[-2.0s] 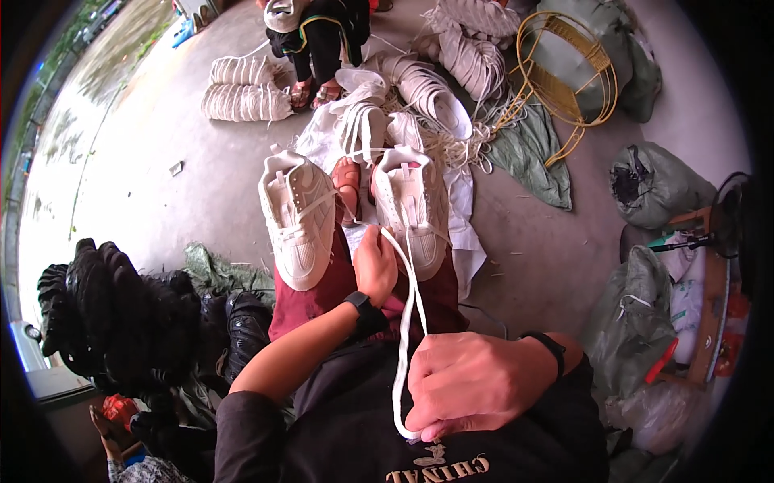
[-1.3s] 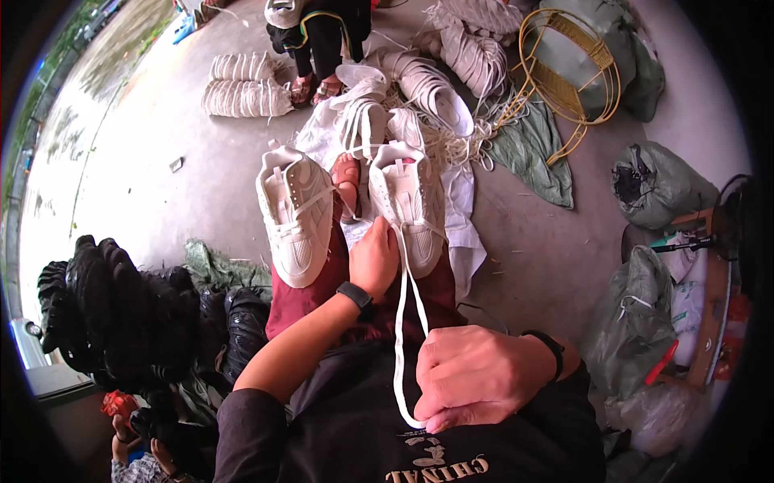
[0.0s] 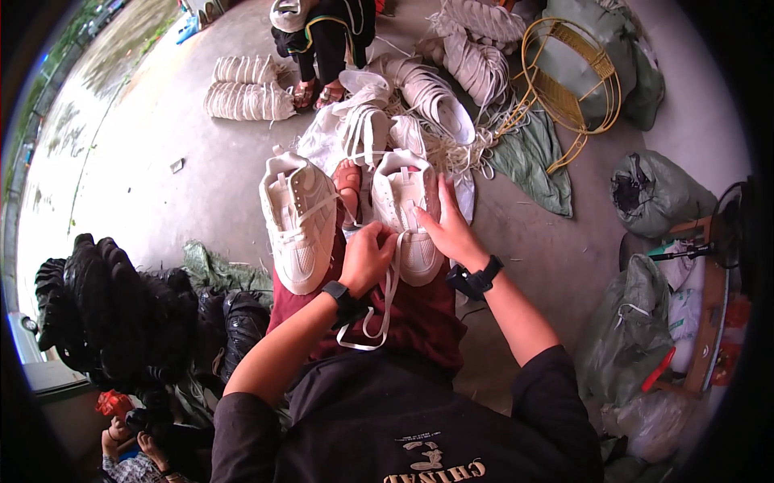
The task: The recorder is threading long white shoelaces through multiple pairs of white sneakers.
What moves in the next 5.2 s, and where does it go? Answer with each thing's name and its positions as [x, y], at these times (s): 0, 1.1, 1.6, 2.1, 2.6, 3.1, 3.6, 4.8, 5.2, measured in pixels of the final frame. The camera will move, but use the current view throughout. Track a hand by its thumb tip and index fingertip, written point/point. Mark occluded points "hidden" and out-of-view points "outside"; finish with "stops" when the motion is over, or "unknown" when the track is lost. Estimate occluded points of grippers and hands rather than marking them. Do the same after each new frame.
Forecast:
left hand: [398, 233]/[392, 234] [390, 222]/[402, 200] [391, 238]/[414, 218] [397, 233]/[417, 221] [395, 228]/[389, 223] [402, 234]/[389, 224] [402, 237]/[388, 227] [401, 211]/[389, 211] [387, 201]/[385, 196]
right hand: [421, 208]/[447, 170] [407, 213]/[441, 177] [414, 220]/[444, 181] [412, 215]/[446, 178] [410, 218]/[442, 183] [404, 226]/[440, 187] [402, 228]/[439, 188] [409, 222]/[441, 185] [408, 223]/[402, 197]

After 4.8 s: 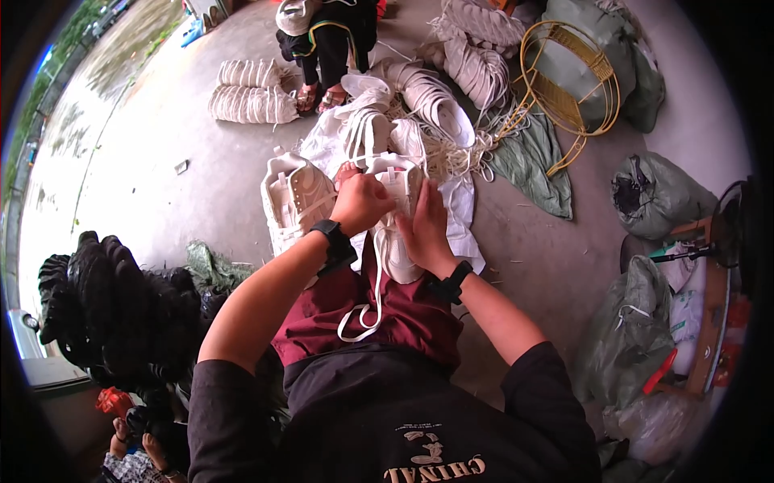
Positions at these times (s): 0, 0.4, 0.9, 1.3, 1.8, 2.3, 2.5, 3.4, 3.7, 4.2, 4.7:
long white shoelace: [377, 309] [372, 304] [369, 301] [368, 298] [363, 296] [358, 297] [357, 297] [465, 200] [419, 216] [377, 225] [371, 227]
white sneaker: [397, 216] [393, 215] [392, 213] [389, 211] [385, 211] [380, 212] stops
left hand: [394, 203]/[383, 203] [380, 192]/[378, 188] [381, 222]/[386, 243] [375, 231]/[384, 252] [376, 225]/[385, 243] [375, 226]/[377, 243] [376, 224]/[377, 243] [365, 227]/[368, 245] [359, 241]/[361, 248] [345, 263]/[349, 250] [353, 262]/[357, 252]
right hand: [403, 214]/[433, 178] [401, 214]/[394, 189] [395, 217]/[399, 212] [392, 217]/[396, 212] [388, 215]/[392, 211] [384, 215]/[388, 211] [386, 211]/[392, 209] [590, 157]/[587, 157] [486, 161]/[487, 169] [396, 224]/[399, 214] [392, 223]/[397, 214]

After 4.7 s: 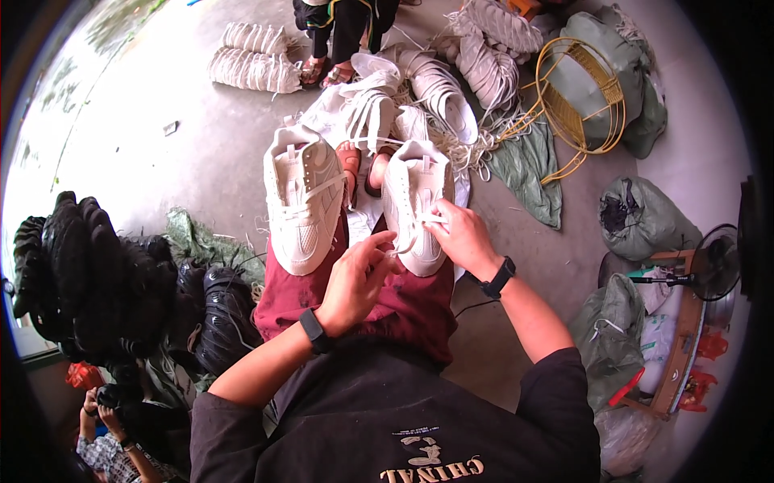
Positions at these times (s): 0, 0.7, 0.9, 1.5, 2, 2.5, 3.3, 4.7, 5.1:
long white shoelace: [415, 223] [406, 225] [404, 223] [408, 226] [408, 227] [415, 218] [455, 193] [472, 170] [473, 167]
left hand: [395, 261]/[401, 250] [386, 254]/[381, 244] [371, 237]/[376, 224] [395, 265]/[391, 273] [385, 254]/[385, 268] [404, 228]/[392, 231] [397, 224]/[399, 237] [424, 236]/[410, 174] [425, 235]/[414, 173]
right hand: [433, 221]/[440, 212] [433, 214]/[439, 201] [436, 212]/[445, 203] [436, 212]/[447, 207] [436, 210]/[444, 206] [434, 205]/[442, 204] [523, 150]/[526, 166] [546, 114]/[548, 118] [543, 112]/[542, 114]

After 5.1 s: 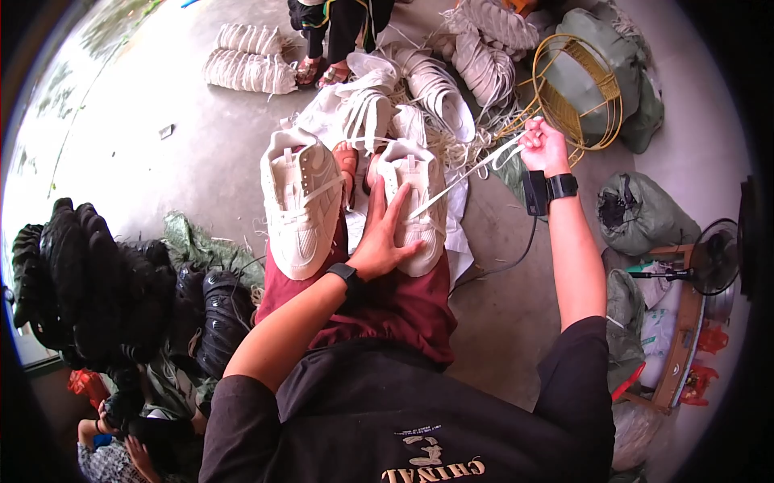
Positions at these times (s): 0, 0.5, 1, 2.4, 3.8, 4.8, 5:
long white shoelace: [472, 171] [504, 227] [468, 269] [432, 206] [319, 190] [201, 232] [207, 223]
white sneaker: [410, 205] [413, 205] [435, 206] [460, 207] [449, 208] [435, 241] [419, 227]
left hand: [424, 242]/[412, 180] [425, 207]/[441, 188] [457, 222]/[461, 213] [278, 178]/[274, 155] [169, 162]/[160, 171] [33, 240]/[36, 244] [31, 235]/[32, 234]
right hand: [542, 114]/[542, 117] [582, 202]/[570, 218] [493, 264]/[479, 255] [495, 263]/[491, 264] [470, 213]/[492, 180] [460, 249]/[482, 206] [449, 235]/[466, 189]

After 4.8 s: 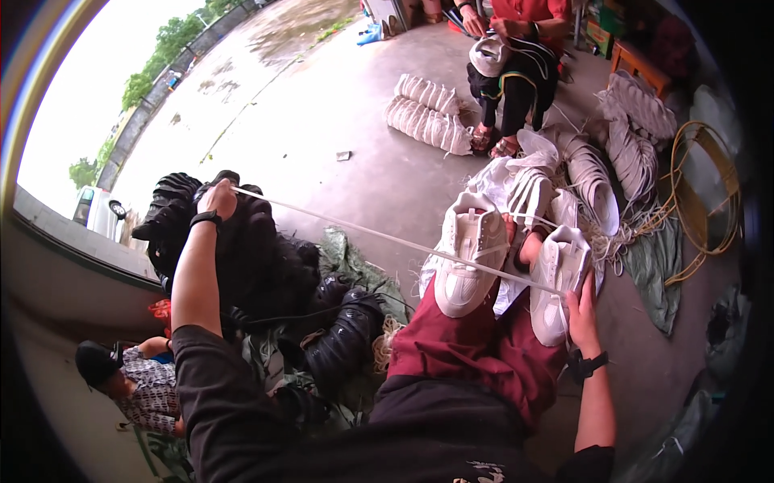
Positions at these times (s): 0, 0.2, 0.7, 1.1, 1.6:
long white shoelace: [393, 238] [396, 233] [452, 218] [571, 282] [554, 324]
white sneaker: [559, 284] [551, 270] [568, 261] stops
left hand: [233, 183]/[231, 187] [230, 178]/[229, 178] [252, 125]/[260, 126] [503, 224]/[509, 224] [550, 259]/[542, 267]
right hand: [574, 291]/[593, 264] [568, 280]/[584, 249] [571, 275]/[574, 276] [589, 357]/[593, 348] [586, 359]/[592, 347]

